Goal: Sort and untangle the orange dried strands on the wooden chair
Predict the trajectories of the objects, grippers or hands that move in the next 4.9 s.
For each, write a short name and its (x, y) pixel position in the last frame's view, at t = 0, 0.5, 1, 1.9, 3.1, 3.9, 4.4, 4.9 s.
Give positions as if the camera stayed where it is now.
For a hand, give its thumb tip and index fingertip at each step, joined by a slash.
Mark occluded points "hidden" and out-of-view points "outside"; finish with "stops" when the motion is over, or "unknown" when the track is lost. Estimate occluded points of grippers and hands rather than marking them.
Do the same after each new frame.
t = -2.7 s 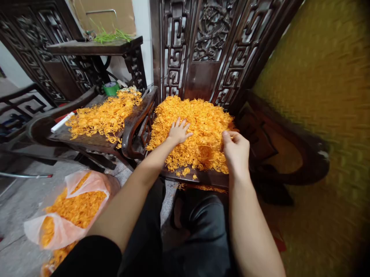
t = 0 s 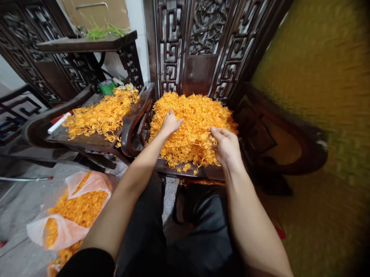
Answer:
thin orange plastic stem: (206, 145) (201, 152) (209, 149) (229, 150) (230, 129) hidden hidden hidden
small orange strand piece: hidden hidden hidden hidden hidden (204, 131) (190, 128) (180, 124)
left hand: (183, 114)/(175, 110) (209, 139)/(205, 136) (201, 136)/(199, 135) (185, 111)/(184, 113) (206, 150)/(199, 157) (206, 129)/(209, 134) (191, 118)/(190, 123) (180, 115)/(178, 121)
right hand: (211, 127)/(212, 133) (207, 124)/(207, 130) (196, 138)/(206, 139) (224, 141)/(236, 143) (217, 133)/(230, 133) (229, 226)/(239, 229) (185, 119)/(184, 122) (178, 119)/(176, 126)

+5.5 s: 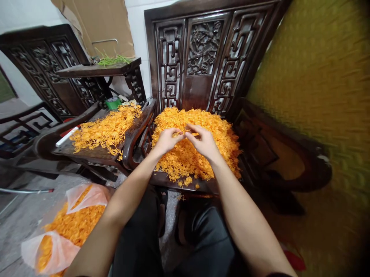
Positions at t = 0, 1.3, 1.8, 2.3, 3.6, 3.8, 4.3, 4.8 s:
branched orange flower sprig: hidden hidden hidden (102, 131) (109, 32) (93, 57) (170, 94) (176, 137)
left hand: (185, 135)/(183, 134) (188, 138)/(191, 133) (113, 137)/(116, 130) (85, 122)/(86, 117) (55, 107)/(64, 104) (11, 42)/(20, 14) (152, 107)/(161, 114) (144, 131)/(148, 136)

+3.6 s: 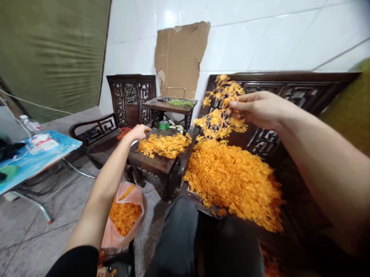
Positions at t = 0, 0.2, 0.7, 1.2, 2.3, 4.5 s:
branched orange flower sprig: (220, 112) (212, 125) (263, 160) (247, 178) (216, 159) (258, 217)
left hand: (153, 130)/(156, 128) (193, 123)/(193, 109) (250, 164)/(249, 166) (230, 170)/(228, 172) (210, 162)/(199, 163) (249, 201)/(260, 193)
right hand: (227, 104)/(227, 110) (218, 132)/(226, 137) (273, 155)/(278, 131) (265, 187)/(266, 187) (257, 169)/(248, 175) unknown

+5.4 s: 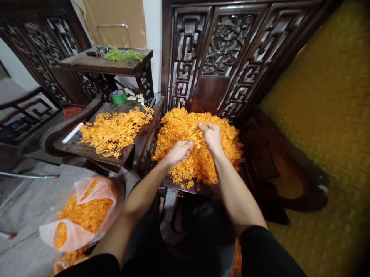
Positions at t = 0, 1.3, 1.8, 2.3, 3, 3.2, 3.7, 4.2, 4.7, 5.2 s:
branched orange flower sprig: (195, 137) (185, 139) (184, 138) (185, 137) (183, 139) (184, 138) (182, 138) (181, 143) stops
left hand: (194, 141)/(190, 150) (179, 148)/(178, 153) (179, 146)/(181, 154) (181, 145)/(181, 154) (183, 146)/(179, 154) (183, 144)/(178, 153) (183, 145)/(179, 153) (181, 147)/(177, 155) (181, 150)/(178, 158) (182, 149)/(178, 155)
right hand: (198, 124)/(196, 129) (195, 120)/(194, 121) (193, 122)/(194, 123) (191, 126)/(199, 132) (207, 106)/(211, 114) (193, 122)/(195, 124) unknown

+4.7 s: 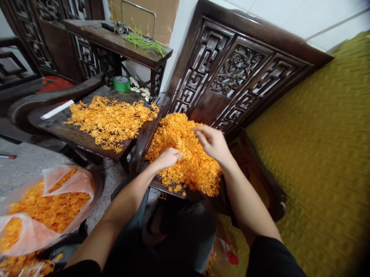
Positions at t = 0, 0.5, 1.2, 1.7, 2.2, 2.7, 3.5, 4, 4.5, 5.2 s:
branched orange flower sprig: (186, 147) (185, 146) (186, 148) (188, 145) (190, 141) (186, 141) (183, 139) (185, 137) (192, 143) (191, 145)
left hand: (182, 154)/(178, 161) (184, 152)/(178, 158) (188, 146)/(181, 154) (183, 143)/(179, 152) (186, 146)/(182, 153) (186, 142)/(179, 150) (182, 140)/(177, 149) (184, 138)/(181, 148) (201, 151)/(191, 156) (199, 151)/(187, 155)
right hand: (199, 130)/(193, 129) (202, 133)/(198, 132) (191, 144)/(191, 143) unknown

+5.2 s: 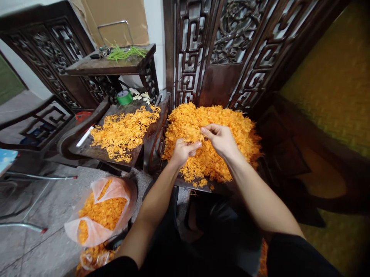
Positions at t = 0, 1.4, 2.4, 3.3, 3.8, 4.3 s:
branched orange flower sprig: (197, 137) (211, 161) (196, 144) (199, 135) (187, 137) (189, 137)
left hand: (204, 143)/(196, 149) (215, 162)/(216, 162) (203, 147)/(200, 155) (201, 137)/(198, 147) (195, 138)/(192, 148) (196, 141)/(191, 151)
right hand: (201, 126)/(203, 133) (270, 222)/(273, 227) (196, 141)/(193, 138) (204, 126)/(203, 126) (211, 120)/(211, 115) (221, 109)/(211, 105)

